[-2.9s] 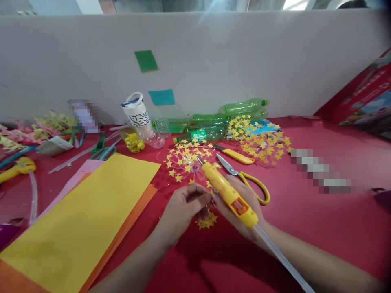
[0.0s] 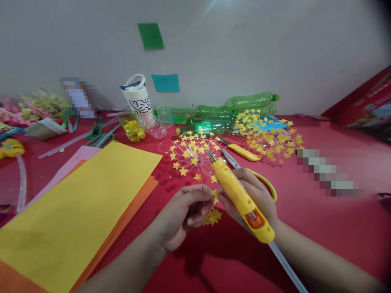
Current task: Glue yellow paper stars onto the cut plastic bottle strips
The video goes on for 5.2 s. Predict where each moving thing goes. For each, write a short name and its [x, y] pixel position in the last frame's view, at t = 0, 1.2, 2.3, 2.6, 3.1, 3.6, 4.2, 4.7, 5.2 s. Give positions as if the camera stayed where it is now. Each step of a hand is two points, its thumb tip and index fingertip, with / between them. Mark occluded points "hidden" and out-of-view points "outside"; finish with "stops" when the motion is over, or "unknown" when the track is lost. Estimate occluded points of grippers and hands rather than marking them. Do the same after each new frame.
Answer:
yellow hot glue gun: [239, 198] [224, 173] [227, 192] [242, 184] [244, 160] [243, 175] [250, 175] [236, 190] [242, 189]
left hand: [213, 195]/[208, 204] [211, 190]/[211, 176] [211, 186]/[210, 173] [205, 185]/[203, 168] [187, 173]/[188, 162] [190, 178]/[189, 177] [207, 200]/[209, 200] [210, 201]/[214, 205] [207, 201]/[213, 198]
right hand: [222, 194]/[221, 195] [217, 177]/[219, 180] [216, 190]/[215, 185] [224, 181]/[222, 177] [230, 169]/[229, 162] [226, 182]/[225, 174] [231, 180]/[228, 173] [223, 195]/[229, 198] [224, 197]/[224, 198]

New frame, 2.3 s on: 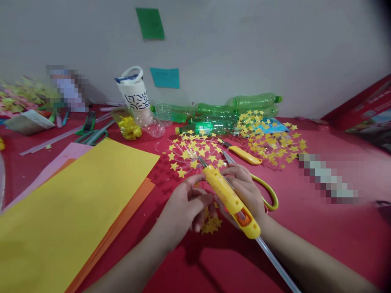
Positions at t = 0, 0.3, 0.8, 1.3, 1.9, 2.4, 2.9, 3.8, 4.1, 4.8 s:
yellow hot glue gun: [230, 200] [248, 194] [248, 166] [248, 183] [256, 184] [239, 199] [246, 198] [239, 208] stops
yellow paper star: hidden hidden hidden hidden hidden [208, 210] [210, 209] [191, 178] stops
left hand: [213, 194]/[210, 178] [206, 192]/[203, 172] [187, 179]/[188, 167] [190, 186]/[190, 184] [206, 207]/[208, 206] [212, 210]/[216, 216] [208, 211]/[216, 209] [188, 180]/[190, 182] stops
right hand: [218, 198]/[217, 193] [227, 189]/[225, 185] [233, 175]/[232, 167] [229, 190]/[228, 181] [235, 189]/[232, 180] [225, 204]/[232, 207] [226, 206]/[227, 208] [226, 214]/[234, 228] [223, 212]/[230, 224] [221, 212]/[240, 228]

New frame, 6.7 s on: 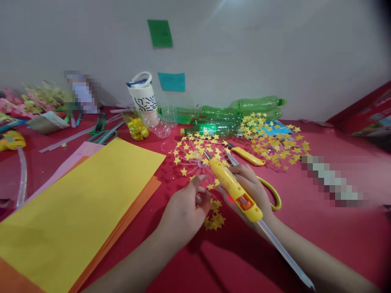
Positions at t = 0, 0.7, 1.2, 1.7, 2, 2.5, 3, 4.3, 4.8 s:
yellow hot glue gun: [234, 189] [224, 185] [232, 187] [232, 202] [246, 196] [259, 186] [264, 176] [239, 200] [251, 197]
left hand: [209, 196]/[208, 178] [208, 192]/[215, 181] [208, 190]/[212, 181] [211, 191]/[212, 177] [206, 189]/[205, 177] [199, 190]/[200, 174] [211, 210]/[212, 212] [222, 206]/[218, 202] [227, 206]/[224, 205]
right hand: [221, 188]/[225, 189] [215, 186]/[218, 186] [220, 186]/[219, 184] [219, 195]/[216, 194] [225, 191]/[228, 193] [237, 184]/[238, 181] [244, 179]/[244, 173] [226, 209]/[235, 204] [228, 200]/[234, 202]

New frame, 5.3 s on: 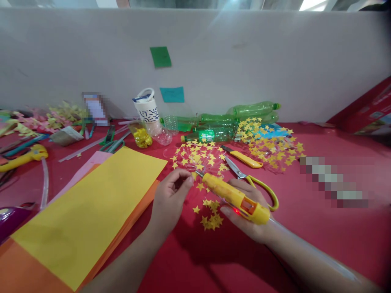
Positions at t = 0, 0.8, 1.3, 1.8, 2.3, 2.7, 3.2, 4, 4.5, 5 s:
yellow hot glue gun: [235, 198] [232, 198] [231, 198] [229, 197] [241, 195] [248, 191] [231, 180] [230, 179] [237, 200] [235, 201]
yellow paper star: [194, 175] [193, 175] [193, 175] [192, 174] [216, 199] [206, 190] [209, 186] stops
left hand: [193, 178]/[193, 181] [192, 177]/[192, 178] [192, 177]/[192, 178] [190, 178]/[193, 178] [215, 201]/[212, 205] [210, 193]/[211, 192] [214, 196]/[214, 183] [214, 195]/[213, 183] [213, 193]/[211, 182] [211, 192]/[210, 179]
right hand: [221, 203]/[229, 212] [217, 204]/[227, 211] [218, 205]/[223, 210] [218, 204]/[225, 209] [223, 193]/[220, 193] [229, 189]/[228, 189] [222, 187]/[225, 188] [221, 185]/[222, 183] [222, 194]/[217, 189] [221, 196]/[217, 190]

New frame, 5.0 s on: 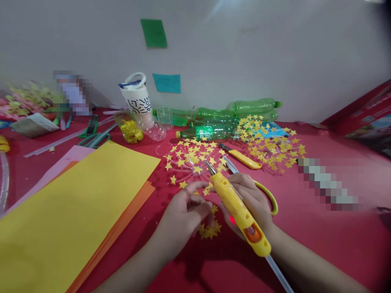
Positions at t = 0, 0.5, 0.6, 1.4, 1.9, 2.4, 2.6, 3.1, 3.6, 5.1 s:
yellow hot glue gun: [239, 212] [260, 178] [254, 174] [256, 189] [256, 192] [251, 200] [246, 208] [243, 229] [243, 205] [236, 213]
yellow paper star: hidden hidden hidden hidden hidden hidden [219, 214] [217, 210] [216, 206] [191, 182]
left hand: [211, 201]/[208, 183] [195, 196]/[195, 185] [185, 183]/[179, 176] [206, 211]/[208, 210] [201, 228]/[201, 227] [211, 223]/[211, 226] [213, 216]/[218, 218] [212, 205]/[207, 225] [216, 208]/[216, 216] [188, 184]/[191, 191]
right hand: [221, 205]/[218, 199] [238, 183]/[236, 175] [236, 181]/[236, 173] [239, 192]/[237, 188] [239, 195]/[238, 192] [233, 201]/[241, 206] [226, 214]/[233, 213] [229, 219]/[233, 222] [222, 211]/[228, 207] [218, 223]/[232, 232]

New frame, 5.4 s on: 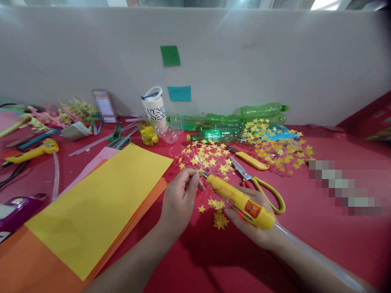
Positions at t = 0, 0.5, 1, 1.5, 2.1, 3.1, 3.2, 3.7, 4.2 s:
yellow hot glue gun: [240, 201] [254, 192] [248, 196] [234, 196] [228, 193] [241, 200] [240, 203] [241, 201] [250, 194]
yellow paper star: [200, 174] [213, 184] [224, 199] [214, 187] hidden [211, 186] [212, 185] [210, 186] hidden
left hand: [198, 176]/[201, 183] [212, 185]/[214, 195] [224, 201]/[225, 209] [208, 193]/[210, 183] [210, 193]/[213, 186] [210, 188]/[213, 189] [211, 188]/[213, 190] [209, 188]/[209, 188] [207, 185]/[206, 178]
right hand: [226, 207]/[237, 216] [237, 192]/[236, 192] [231, 194]/[231, 198] [224, 203]/[229, 200] [218, 195]/[223, 199] [223, 194]/[220, 190] [223, 195]/[220, 192] [227, 195]/[222, 192] [232, 191]/[232, 189]

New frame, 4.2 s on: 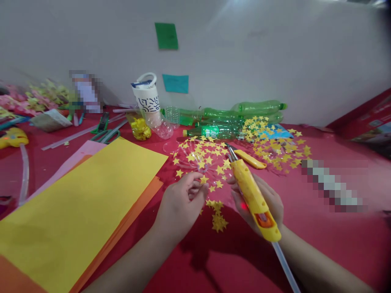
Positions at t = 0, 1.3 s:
yellow hot glue gun: [254, 199] [270, 182]
cut clear bottle strips with yellow stars: [201, 162] [212, 168]
left hand: [207, 187]/[205, 179] [194, 214]/[196, 217]
right hand: [234, 194]/[235, 193] [257, 188]/[265, 194]

